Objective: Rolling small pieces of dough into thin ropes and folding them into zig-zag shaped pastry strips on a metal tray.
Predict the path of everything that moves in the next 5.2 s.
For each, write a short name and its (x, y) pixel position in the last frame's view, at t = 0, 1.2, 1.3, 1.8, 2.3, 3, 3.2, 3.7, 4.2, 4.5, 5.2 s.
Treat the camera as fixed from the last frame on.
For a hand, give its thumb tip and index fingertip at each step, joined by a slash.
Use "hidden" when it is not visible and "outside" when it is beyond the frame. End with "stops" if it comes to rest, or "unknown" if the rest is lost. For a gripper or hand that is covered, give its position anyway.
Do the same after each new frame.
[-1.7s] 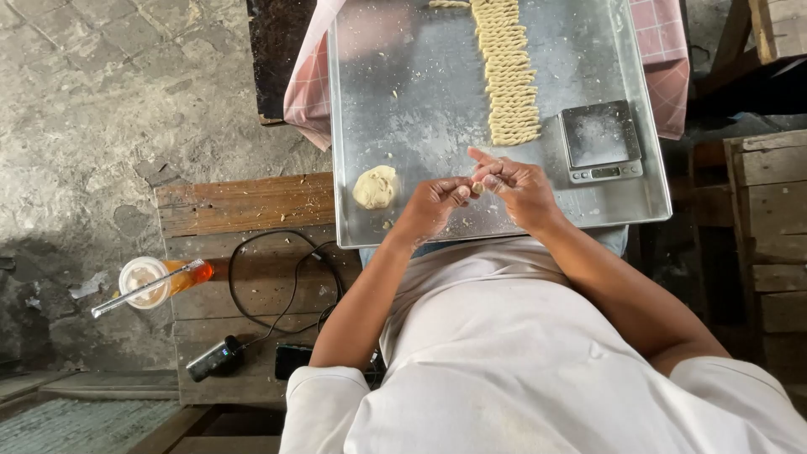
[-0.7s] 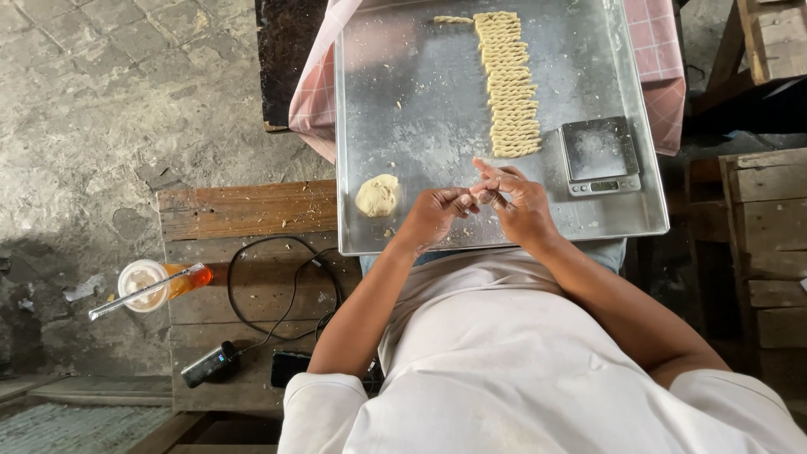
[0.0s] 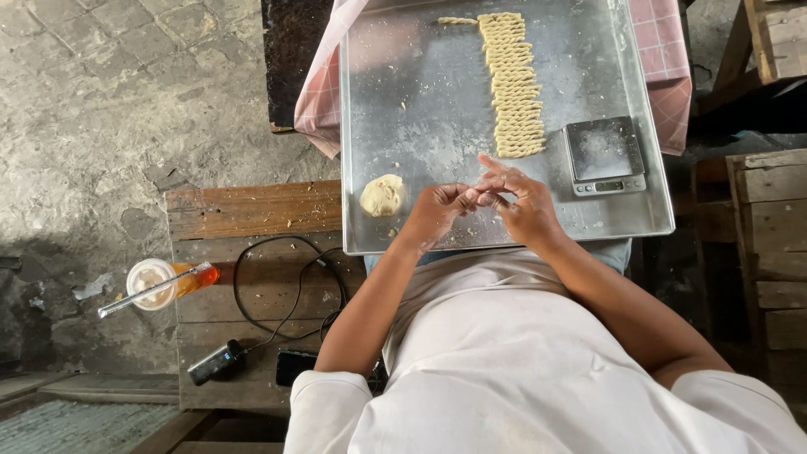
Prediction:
left hand: (477, 192)/(480, 197) (474, 191)/(475, 203) (474, 192)/(475, 204) (410, 159)/(418, 168) (400, 164)/(363, 145) (401, 169)/(372, 156) (400, 167)/(372, 156) (401, 166)/(374, 157) (401, 167)/(376, 157) (399, 167)/(376, 156) (382, 177)/(372, 150)
right hand: (477, 198)/(478, 189) (469, 203)/(468, 185) (469, 206)/(470, 188) (478, 181)/(483, 184) (401, 150)/(418, 101) (417, 191)/(419, 152) (400, 150)/(400, 101) (420, 212)/(422, 163) (407, 207)/(412, 152) (398, 170)/(399, 125) (390, 156)/(392, 114)

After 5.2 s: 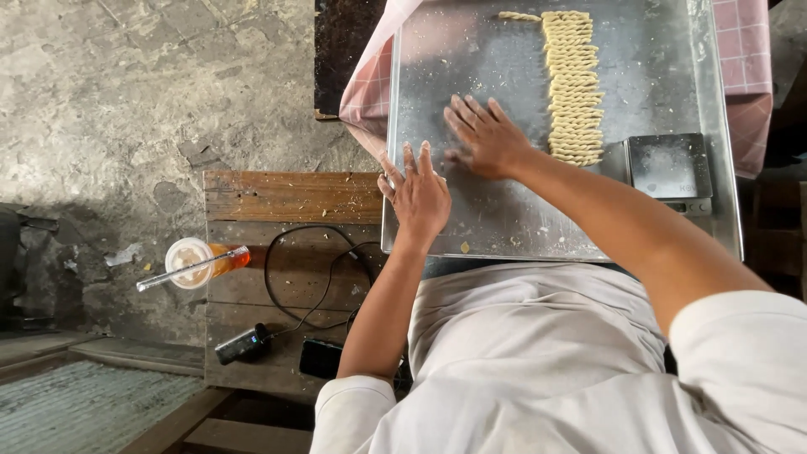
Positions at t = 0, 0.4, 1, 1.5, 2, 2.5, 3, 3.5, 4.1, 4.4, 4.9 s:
small dough piece: hidden hidden hidden hidden hidden hidden hidden (491, 144) (493, 150) (496, 153) (500, 160)
left hand: (431, 178)/(423, 148) (429, 186)/(427, 144) (429, 186)/(419, 147) (429, 186)/(418, 149) (429, 187)/(418, 149) (430, 185)/(419, 147) (438, 161)/(419, 142) (486, 173)/(475, 134) (487, 194)/(487, 155) stops
right hand: (442, 156)/(446, 112) (466, 218)/(465, 172) (463, 221)/(462, 173) (443, 191)/(445, 144) (433, 165)/(435, 120) (452, 177)/(443, 143) (461, 194)/(450, 157) (492, 112)/(490, 80) (508, 182)/(498, 149) (502, 179)/(501, 144) (504, 185)/(498, 150)

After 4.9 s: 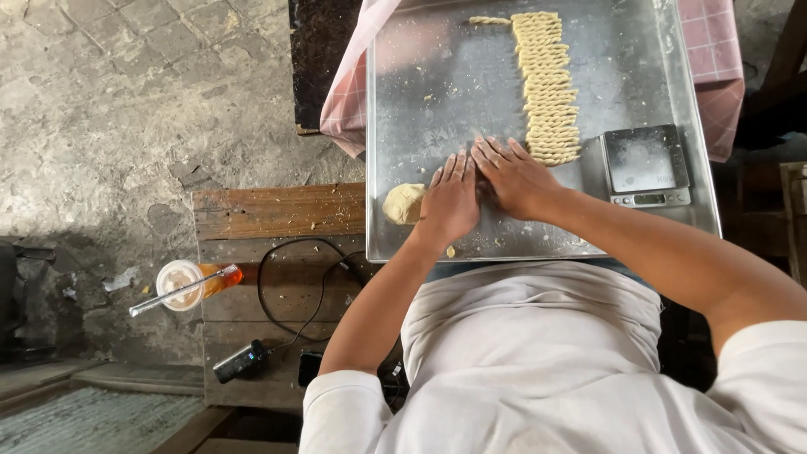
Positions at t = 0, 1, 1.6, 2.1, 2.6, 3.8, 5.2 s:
small dough piece: (477, 163) (484, 177) (489, 189) (495, 192) (499, 193) (501, 203) (492, 200)
left hand: (472, 197)/(469, 162) (476, 213)/(469, 181) (490, 222)/(481, 193) (496, 221)/(484, 196) (496, 221)/(482, 196) (468, 220)/(460, 195) (476, 222)/(476, 220)
right hand: (484, 187)/(475, 153) (494, 208)/(497, 172) (501, 223)/(496, 190) (510, 226)/(506, 192) (512, 224)/(513, 191) (539, 224)/(542, 207) (514, 219)/(502, 214)

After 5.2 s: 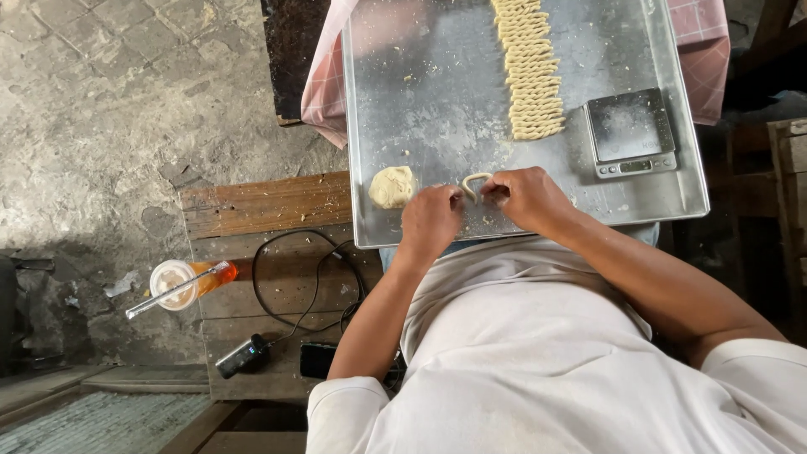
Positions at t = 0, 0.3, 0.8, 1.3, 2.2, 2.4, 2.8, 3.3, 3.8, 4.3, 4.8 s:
small dough piece: (475, 179) (473, 180) (475, 181) (483, 182) (476, 197) (476, 194) (475, 194) (475, 194) (475, 196) (475, 194) (483, 96)
left hand: (461, 202)/(461, 201) (462, 196)/(458, 183) (464, 180)/(460, 172) (473, 177)/(474, 175) (464, 200)/(463, 195) (463, 197)/(462, 195) (468, 198)/(461, 196) (465, 201)/(462, 198) (462, 197)/(460, 197) (462, 201)/(460, 200) (453, 109)/(461, 111)
right hand: (498, 196)/(486, 193) (496, 194)/(498, 194) (485, 198)/(497, 193) (499, 198)/(498, 194) (501, 199)/(496, 193) (504, 191)/(500, 188) (503, 188)/(512, 200) (506, 187)/(518, 198) (504, 200)/(505, 200) (504, 196)/(508, 202) (508, 101)/(500, 109)

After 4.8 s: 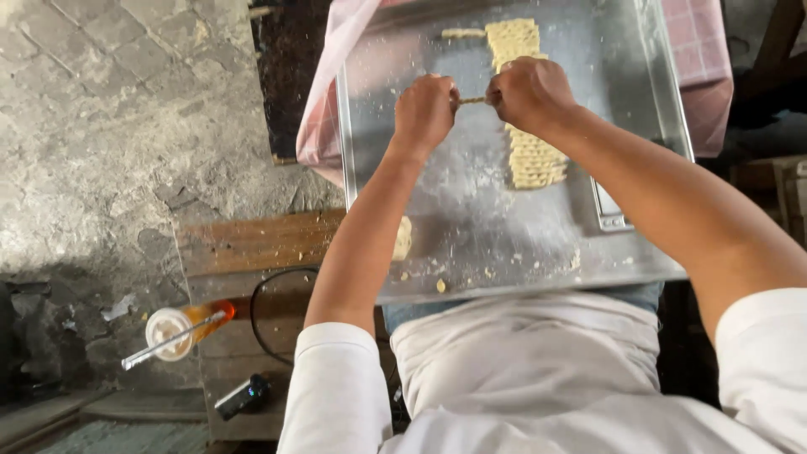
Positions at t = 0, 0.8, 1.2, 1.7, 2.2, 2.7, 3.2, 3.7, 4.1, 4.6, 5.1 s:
large dough ball: (400, 238) (400, 238) (400, 238) (400, 238) (400, 238) (410, 290) (406, 318) (421, 298) (405, 266) (404, 287) (409, 265)
small dough piece: (472, 100) (456, 69) (458, 81) (479, 93) stops
left hand: (444, 103)/(452, 105) (442, 92)/(442, 96) (440, 95)/(442, 100) (423, 147)/(423, 133) (429, 222)/(421, 193) (410, 236)/(402, 226) (398, 210)/(398, 212) (440, 243)/(420, 213) (413, 206)/(401, 206) (427, 231)/(402, 189) (419, 217)/(415, 208)
right hand: (500, 95)/(492, 103) (492, 87)/(488, 85) (489, 93)/(483, 89) (523, 127)/(519, 121) (517, 220)/(513, 207) (493, 275)/(494, 270) (492, 270)/(497, 268) (494, 267)/(497, 263) (495, 268)/(496, 264) (493, 268)/(495, 264) (487, 272)/(488, 264)

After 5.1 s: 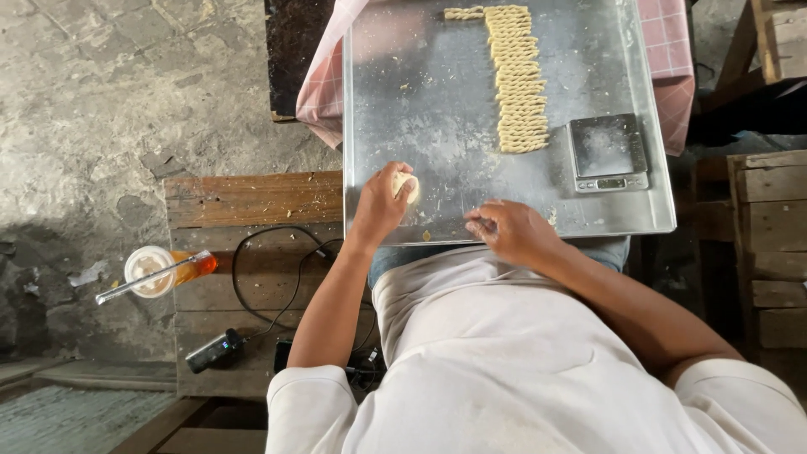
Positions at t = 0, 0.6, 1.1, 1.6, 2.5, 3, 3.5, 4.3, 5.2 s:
small dough piece: hidden hidden hidden (435, 175) (438, 167) (463, 178) (469, 178) stops
left hand: (412, 182)/(409, 174) (416, 186)/(403, 180) (420, 202)/(403, 180) (425, 195)/(400, 178) (424, 197)/(404, 180) (404, 184)/(402, 183) (471, 190)/(470, 173) (476, 193)/(471, 181) (474, 190)/(470, 172)
right hand: (470, 229)/(471, 224) (410, 185)/(412, 172) (409, 185)/(409, 177) (437, 173)/(433, 170) (433, 173)/(429, 168) (462, 191)/(459, 175) (472, 177)/(461, 171) (470, 176)/(453, 196) (473, 185)/(471, 184)

